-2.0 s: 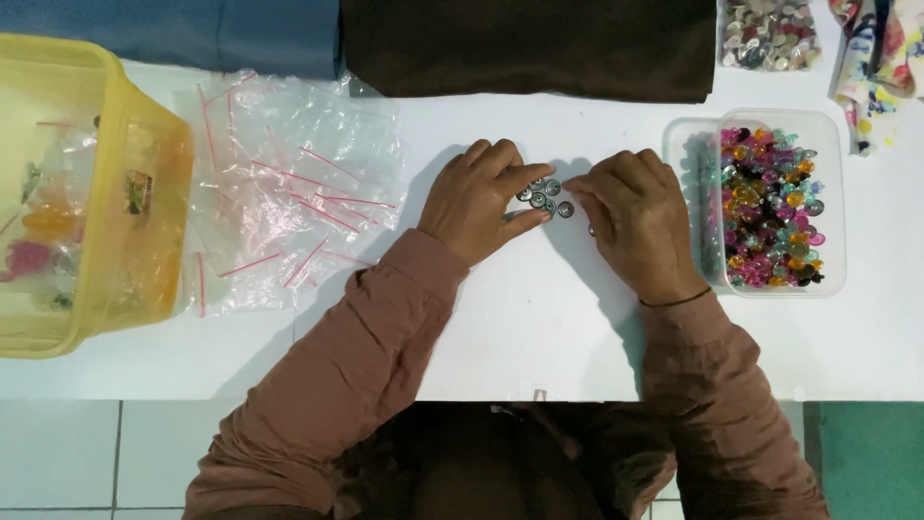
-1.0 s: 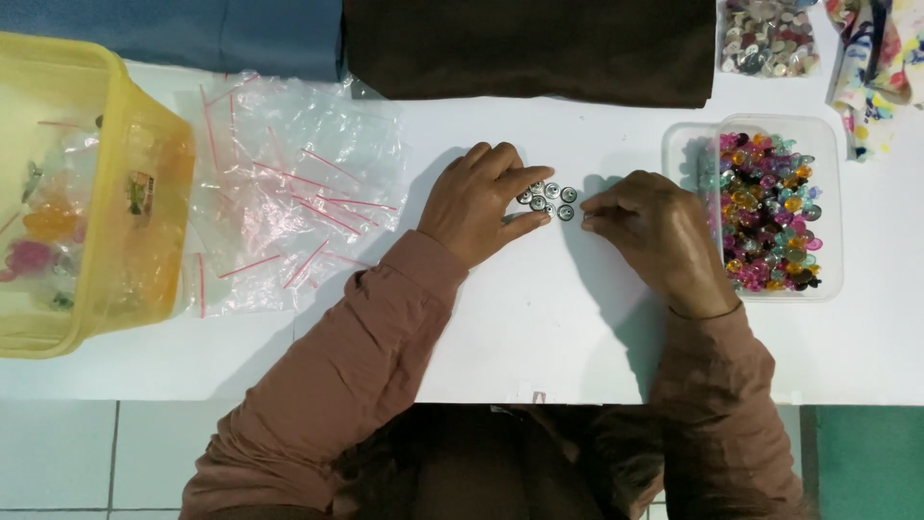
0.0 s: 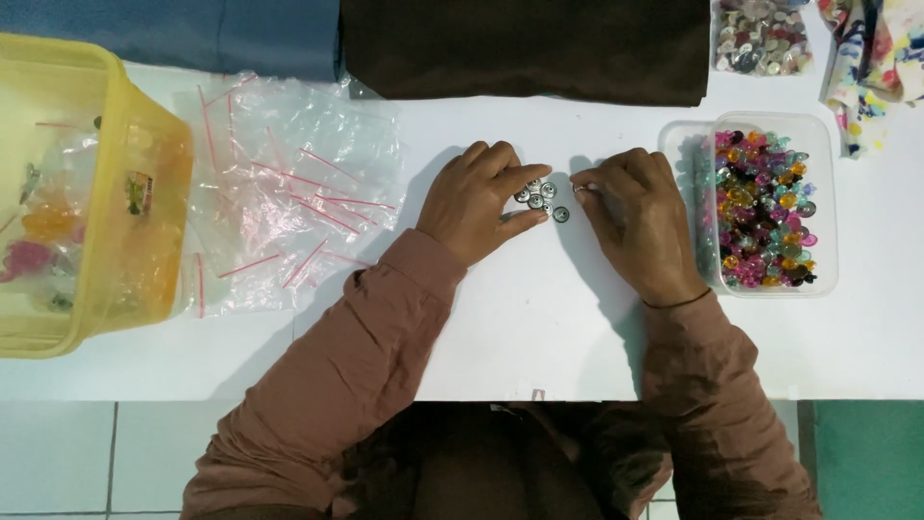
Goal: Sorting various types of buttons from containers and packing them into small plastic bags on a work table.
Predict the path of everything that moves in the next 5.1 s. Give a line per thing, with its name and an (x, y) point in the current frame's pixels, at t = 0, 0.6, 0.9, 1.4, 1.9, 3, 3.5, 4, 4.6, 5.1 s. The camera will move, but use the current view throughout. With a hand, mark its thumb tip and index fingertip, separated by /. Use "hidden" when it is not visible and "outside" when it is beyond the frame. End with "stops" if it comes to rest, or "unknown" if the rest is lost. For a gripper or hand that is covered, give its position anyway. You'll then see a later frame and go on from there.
bunch of silver buttons: (543, 199) (542, 196) (531, 199) (538, 195) (564, 188) (557, 189) (554, 184) (568, 181) stops
left hand: (540, 213)/(546, 170) (541, 216)/(545, 169) (535, 221)/(544, 125) (533, 222)/(544, 131) (526, 195)/(538, 147) (536, 204)/(544, 158) (534, 208)/(544, 157) (399, 285)/(370, 226) (333, 282)/(310, 236) (333, 279)/(311, 233)
right hand: (585, 189)/(579, 179) (568, 193)/(563, 181) (546, 208)/(527, 185) (548, 199)/(540, 177) (577, 203)/(582, 161) (563, 200)/(568, 170) (545, 212)/(554, 167) (495, 224)/(510, 184) (293, 191)/(285, 145) (346, 204)/(341, 186)

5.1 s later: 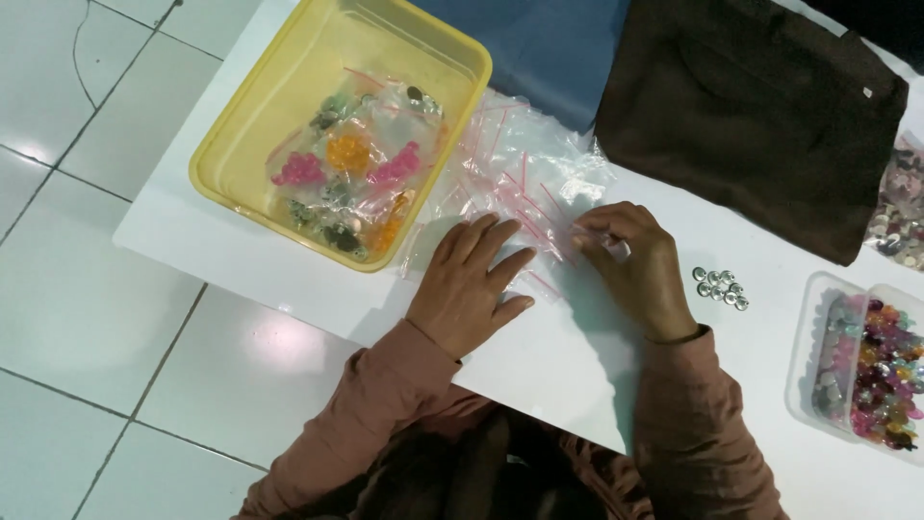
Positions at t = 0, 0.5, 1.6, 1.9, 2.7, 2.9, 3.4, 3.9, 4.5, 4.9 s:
small clear zip bag: (595, 241) (647, 223) (737, 267) (743, 269) (736, 283) (737, 283) (739, 268) (748, 272) (730, 277) (711, 269)
left hand: (531, 297)/(530, 252) (532, 295)/(534, 252) (748, 252)/(739, 257) (755, 253)/(750, 257) (762, 261)/(758, 263) (758, 265)/(751, 265) (749, 275)/(737, 245) (765, 290)/(762, 253) (730, 308)/(758, 262) (688, 270)/(730, 245)
right hand: (574, 241)/(577, 225) (635, 234)/(654, 200) (744, 266)/(760, 260) (761, 263)/(779, 256) (766, 264)/(771, 260) (774, 264)/(779, 261) (764, 272)/(779, 269) (754, 274)/(764, 280) (760, 292)/(751, 292) (727, 280)/(735, 264)

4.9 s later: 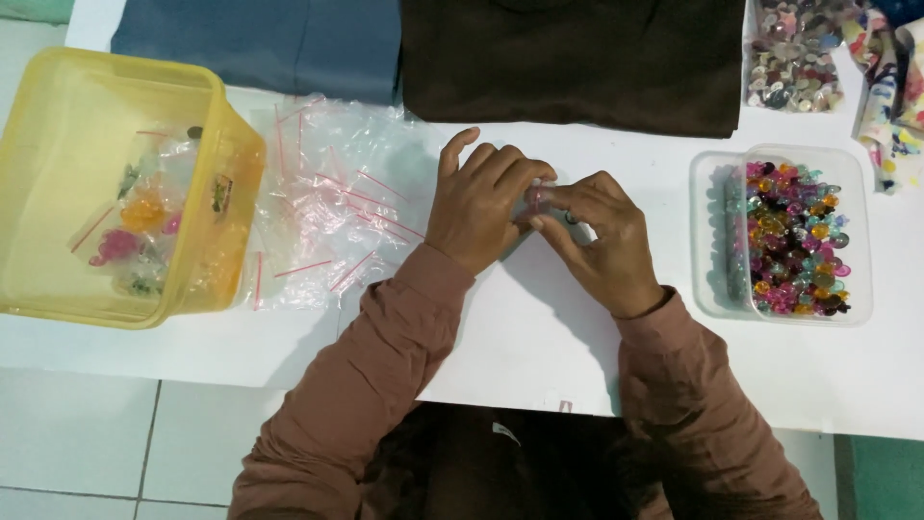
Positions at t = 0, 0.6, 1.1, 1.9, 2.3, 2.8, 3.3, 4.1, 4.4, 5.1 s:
bunch of silver buttons: (572, 217) (572, 217) (579, 223) (587, 231) (591, 228) (596, 224) (600, 221) hidden hidden (584, 237)
left hand: (537, 208)/(546, 173) (544, 210)/(550, 165) (569, 217)/(562, 171) (576, 233)/(565, 197) (573, 228)/(564, 190) (576, 227)/(567, 190) (574, 233)/(569, 197) stops
right hand: (537, 212)/(536, 194) (572, 195)/(557, 175) (580, 222)/(565, 214) (585, 191)/(582, 176) (604, 186)/(586, 175) (605, 242)/(587, 229) (614, 210)/(612, 201) (582, 229)/(569, 224) (580, 219)/(573, 217) (568, 203)/(569, 185)

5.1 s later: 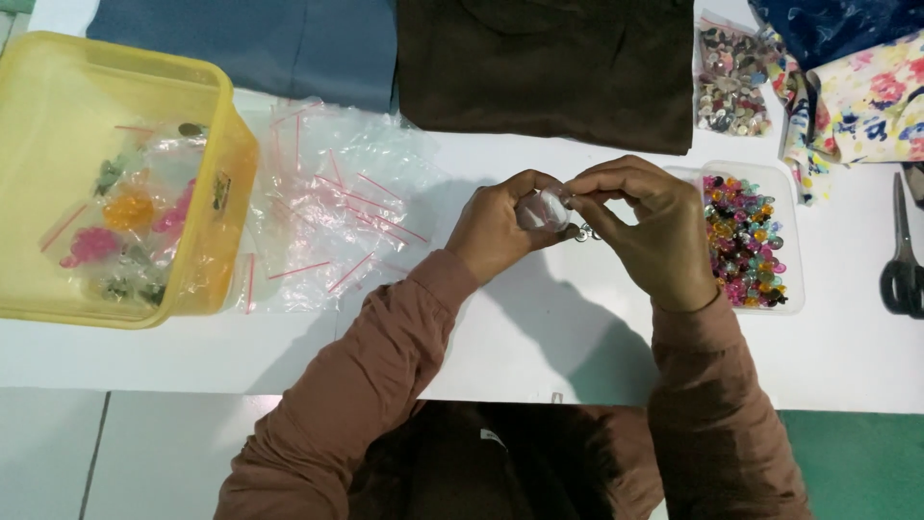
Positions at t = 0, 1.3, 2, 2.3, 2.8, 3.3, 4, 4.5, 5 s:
bunch of silver buttons: (583, 231) hidden hidden hidden hidden hidden (518, 226) (559, 186) (549, 185)
small clear zip bag: (543, 211) (548, 212) (538, 202) (539, 204) (541, 208) (536, 205) (523, 205) (570, 149) (550, 147)
left hand: (569, 232)/(565, 198) (572, 238)/(569, 202) (565, 225)/(558, 189) (564, 228)/(561, 194) (570, 229)/(562, 194) (562, 228)/(557, 192) (528, 175)/(562, 157) (549, 187)/(550, 170) (549, 194)/(542, 167)
right hand: (570, 201)/(572, 184) (600, 199)/(599, 180) (599, 222)/(586, 223) (600, 219)/(591, 219) (590, 189)/(578, 178) (581, 199)/(576, 189) (529, 212)/(525, 197) (557, 193)/(563, 169) (551, 202)/(561, 169)

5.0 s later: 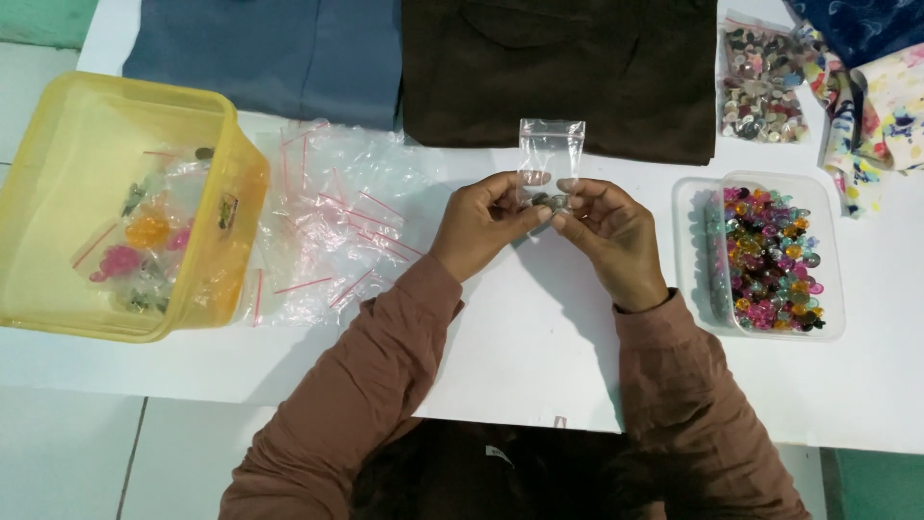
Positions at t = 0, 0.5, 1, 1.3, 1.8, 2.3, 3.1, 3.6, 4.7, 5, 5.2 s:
bunch of silver buttons: (550, 202) (537, 225) (540, 235) (539, 238) (542, 241) (536, 238) (548, 183) (551, 204) (545, 206) (559, 190) (544, 207)
small clear zip bag: (550, 165) (544, 205) (542, 222) (541, 224) (543, 223) (542, 224) (540, 212) (540, 219) (538, 218) (556, 192) (541, 191)
left hand: (547, 213)/(543, 185) (536, 194)/(537, 183) (553, 211)/(551, 201) (553, 210)/(550, 201) (547, 200)/(552, 204) (549, 209)/(548, 206) (533, 208)/(521, 136) (541, 197)/(543, 182) (542, 206)/(540, 172) (522, 175)/(533, 171) (536, 198)/(522, 147)
right hand: (552, 220)/(563, 186) (558, 206)/(559, 191) (557, 209)/(560, 204) (563, 208)/(562, 206) (568, 206)/(562, 212) (559, 211)/(560, 209) (595, 191)/(597, 163) (571, 195)/(569, 196) (549, 208)/(554, 209) (570, 198)/(578, 192) (553, 211)/(548, 208)

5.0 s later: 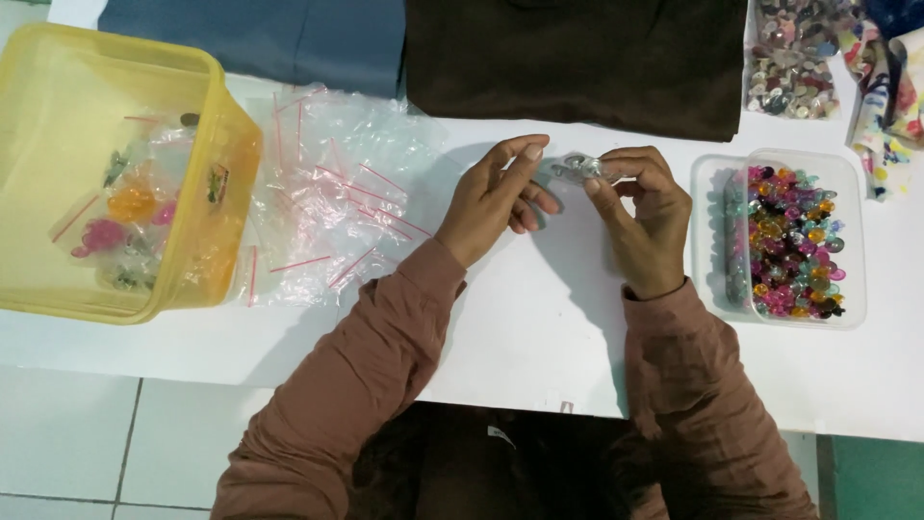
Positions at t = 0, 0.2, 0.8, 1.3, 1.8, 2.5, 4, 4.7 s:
bunch of silver buttons: (575, 168) (558, 185) (552, 209) (545, 221) (544, 222) (565, 210) (563, 177) (565, 182)
small clear zip bag: (572, 169) (556, 167) (560, 184) (552, 206) (551, 206) (573, 187) (570, 145) (574, 176)
left hand: (537, 149)/(546, 145) (550, 176)/(536, 119) (554, 183)/(551, 139) (567, 182)/(567, 174) (566, 179)/(565, 174) (571, 202)/(565, 171) (552, 185)/(561, 156) (524, 144)/(550, 150)
right hand: (586, 176)/(596, 170) (568, 190)/(563, 186) (575, 184)/(575, 179) (571, 183)/(577, 177) (579, 178)/(576, 178) (610, 165)/(593, 162) (561, 191)/(569, 172) (570, 185)/(579, 173)

